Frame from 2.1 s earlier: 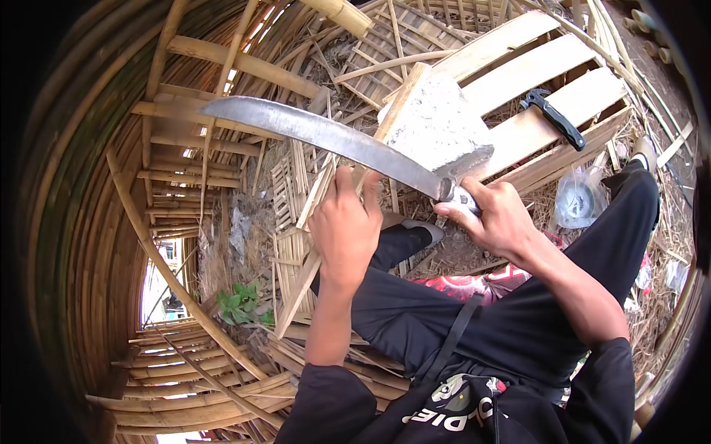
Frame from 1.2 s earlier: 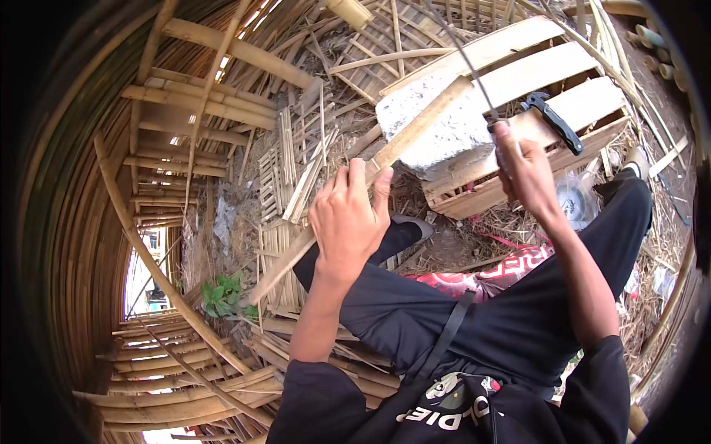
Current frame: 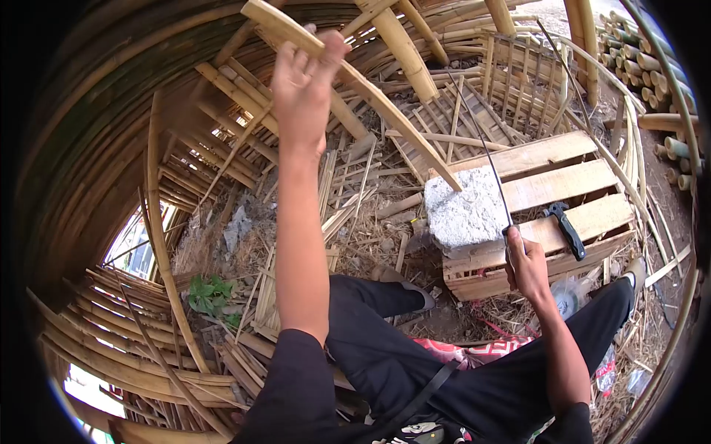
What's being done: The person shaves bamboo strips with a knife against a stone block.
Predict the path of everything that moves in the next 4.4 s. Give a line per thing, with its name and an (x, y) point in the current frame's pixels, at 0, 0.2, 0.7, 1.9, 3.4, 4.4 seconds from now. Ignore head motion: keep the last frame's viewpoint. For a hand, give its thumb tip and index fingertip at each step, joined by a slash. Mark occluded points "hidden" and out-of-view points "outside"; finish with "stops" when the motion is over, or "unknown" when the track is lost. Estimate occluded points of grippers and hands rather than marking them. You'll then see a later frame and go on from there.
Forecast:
long steel machete: (493, 172) (484, 165) (479, 165) (443, 153) (404, 161) (379, 140)
flat bamboo strip: (372, 94) (348, 90) (387, 96) (406, 141) (362, 142) (330, 134)
left hand: (340, 39)/(329, 39) outside/(282, 6) outside/(277, 8) outside/(286, 3) (192, 13)/(238, 67) (166, 62)/(234, 90)
right hand: (512, 230)/(514, 265) (506, 228)/(508, 264) (503, 224)/(496, 270) (485, 196)/(460, 278) (428, 206)/(442, 280) (415, 223)/(448, 258)

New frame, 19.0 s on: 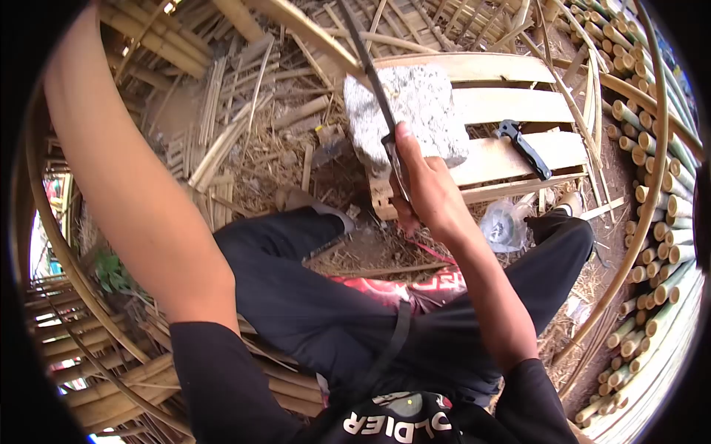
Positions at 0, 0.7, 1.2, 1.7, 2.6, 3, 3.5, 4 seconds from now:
long steel machete: hidden (327, 58) (328, 86) (406, 108) (413, 113) (411, 95) (343, 120) (284, 118)
flat bamboo strip: hidden (245, 12) (233, 34) (229, 25) (226, 39) (226, 62) (181, 93) (204, 117)

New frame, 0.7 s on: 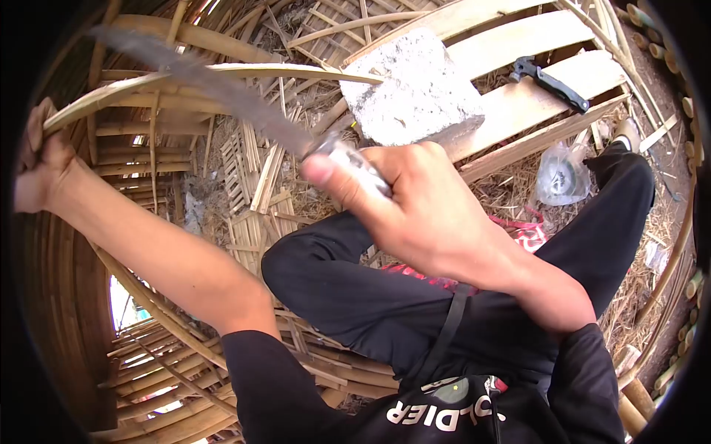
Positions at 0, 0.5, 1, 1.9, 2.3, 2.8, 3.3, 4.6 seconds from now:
long steel machete: (244, 102) (280, 111) (386, 89) (398, 90) (388, 73) (322, 128) (282, 142) (309, 103)
flat bamboo strip: (206, 72) (215, 86) (206, 82) (207, 96) (211, 118) (182, 162) (214, 167) (370, 83)
right hand: (325, 162)/(390, 210) (353, 160)/(394, 199) (396, 128)/(415, 184) (412, 125)/(425, 185) (416, 124)/(431, 175) (358, 168)/(384, 222) (338, 203)/(366, 218) (414, 167)/(473, 165)

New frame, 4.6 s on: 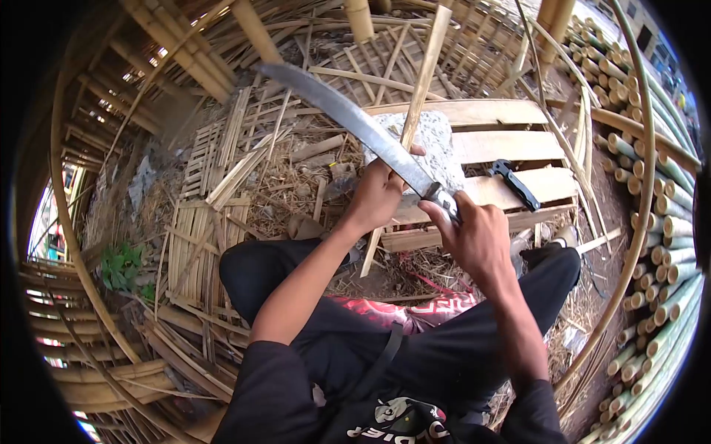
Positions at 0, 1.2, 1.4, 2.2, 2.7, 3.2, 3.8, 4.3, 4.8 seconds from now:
long steel machete: (367, 131) (522, 36) (453, 92) (462, 147) (443, 124) (481, 111) (504, 82) (494, 85) (406, 127)
flat bamboo strip: (407, 139) (350, 167) (367, 189) (334, 72) (373, 57) (376, 47) (478, 64) (393, 109) (416, 142)
left hand: (407, 161)/(419, 154) (367, 160)/(376, 163) (374, 167)/(380, 171) (351, 89)/(370, 83) (409, 96)/(429, 83) (450, 114)/(476, 101) (478, 59)/outside (408, 123)/(411, 144) (412, 194)/(392, 200)
right hand: (425, 205)/(458, 219) (529, 79)/(536, 128) (476, 144)/(489, 170) (463, 190)/(452, 231) (440, 208)/(432, 232) (450, 170)/(448, 166) (457, 158)/(452, 162) (454, 184)/(454, 204) (449, 209)/(472, 218)

